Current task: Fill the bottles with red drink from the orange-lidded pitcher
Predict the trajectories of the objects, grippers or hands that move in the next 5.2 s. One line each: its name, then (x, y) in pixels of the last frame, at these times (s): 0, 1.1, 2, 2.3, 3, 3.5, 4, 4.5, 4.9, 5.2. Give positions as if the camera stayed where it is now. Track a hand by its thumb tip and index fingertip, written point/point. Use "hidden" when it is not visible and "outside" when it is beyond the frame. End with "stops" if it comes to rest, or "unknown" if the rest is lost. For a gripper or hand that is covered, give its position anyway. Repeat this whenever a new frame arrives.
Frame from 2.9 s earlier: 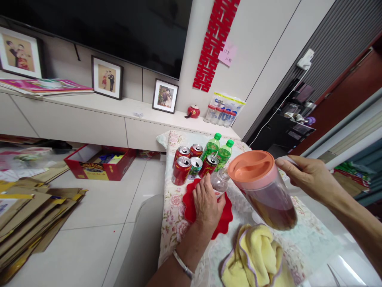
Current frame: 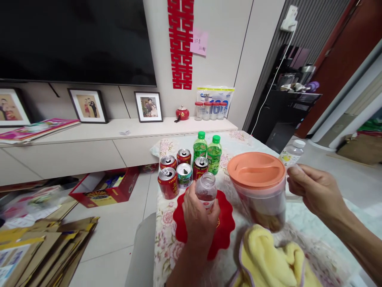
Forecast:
orange-lidded pitcher: (259, 191) (254, 172) stops
clear plastic bottle with red-and-white label: (206, 194) (196, 191) (196, 192) (196, 193) (195, 189) (196, 191) (200, 191) (205, 191) stops
yellow towel: (272, 261) (272, 261) (244, 236) (246, 240) (250, 250) (253, 252) (250, 247) (254, 251) stops
white bottle cap: (267, 215) (267, 215) (267, 215) (267, 215) (267, 215) (267, 215) (267, 215) (267, 215) (273, 209) (285, 216)
left hand: (211, 199)/(195, 182) (207, 195)/(186, 181) (207, 195)/(186, 182) (206, 196)/(186, 182) (206, 195)/(184, 183) (208, 196)/(186, 182) (210, 198)/(191, 182) (213, 200)/(197, 182) stops
right hand: (290, 166)/(301, 185) (286, 165)/(285, 176) (223, 202)/(219, 195) (212, 210)/(212, 209) (205, 248)/(203, 245) (234, 228)/(235, 211) (239, 209)/(240, 198) (274, 213)/(271, 209) (271, 208)/(268, 207) (284, 215)/(277, 201)

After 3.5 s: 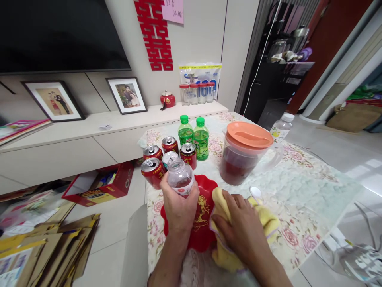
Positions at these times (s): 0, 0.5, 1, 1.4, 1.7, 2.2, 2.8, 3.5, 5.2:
clear plastic bottle with red-and-white label: (181, 179) (185, 178) (191, 178) (192, 178) (192, 179) (194, 179) (195, 178) stops
white bottle cap: (255, 192) (255, 192) (255, 192) (262, 188) (272, 196) (199, 195) hidden hidden hidden
left hand: (193, 182)/(170, 171) (196, 183)/(176, 170) (200, 185)/(183, 169) stops
right hand: (223, 208)/(223, 192) (227, 190)/(229, 180) (261, 189)/(259, 186) (260, 185)/(257, 184) (270, 190)/(264, 178) (207, 195)/(208, 177) (244, 100)/(242, 107) (232, 112)/(232, 125) unknown

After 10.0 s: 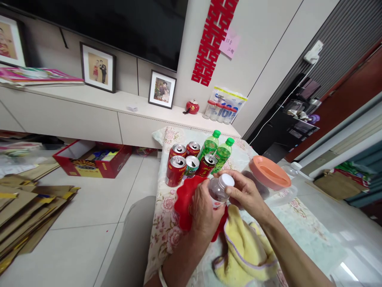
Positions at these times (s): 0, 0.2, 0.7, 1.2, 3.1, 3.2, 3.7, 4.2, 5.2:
orange-lidded pitcher: (264, 178) (264, 178) (264, 178) (264, 178) (261, 183) (263, 184) (263, 184) (276, 185) (276, 185)
clear plastic bottle with red-and-white label: (217, 192) (218, 192) (218, 193) (218, 195) (220, 200) (220, 200) (221, 199) (220, 199) hidden
yellow towel: (245, 251) (245, 251) (245, 251) (238, 257) (245, 235) (245, 235) (245, 235) (240, 242) (255, 224)
white bottle cap: (227, 181) (227, 181) (228, 181) (227, 182) (227, 188) (227, 189) (228, 189) (230, 188) hidden
right hand: (224, 187)/(219, 175) (224, 186)/(221, 176) (223, 186)/(220, 177) (232, 230)/(232, 225) (280, 187)/(278, 183) (280, 186)/(278, 182) (280, 184)/(277, 180) (250, 195)/(243, 180) (234, 190)/(230, 181)

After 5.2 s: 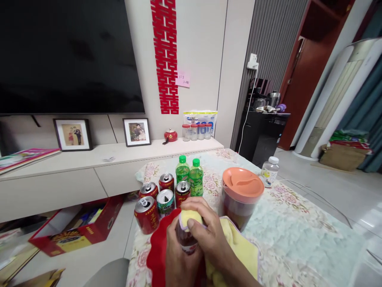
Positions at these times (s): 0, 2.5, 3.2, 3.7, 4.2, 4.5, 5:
yellow towel: (235, 250) (232, 242) (231, 254) (231, 253) (225, 258) (229, 257) (219, 262)
white bottle cap: hidden (188, 219) (185, 214) (182, 213) (178, 212) (178, 213) hidden
right hand: (188, 222)/(180, 215) (193, 212)/(180, 206) (195, 209)/(188, 223) (188, 229)/(188, 230) (193, 223)/(192, 222) (189, 236)/(190, 234) (194, 226)/(194, 223)

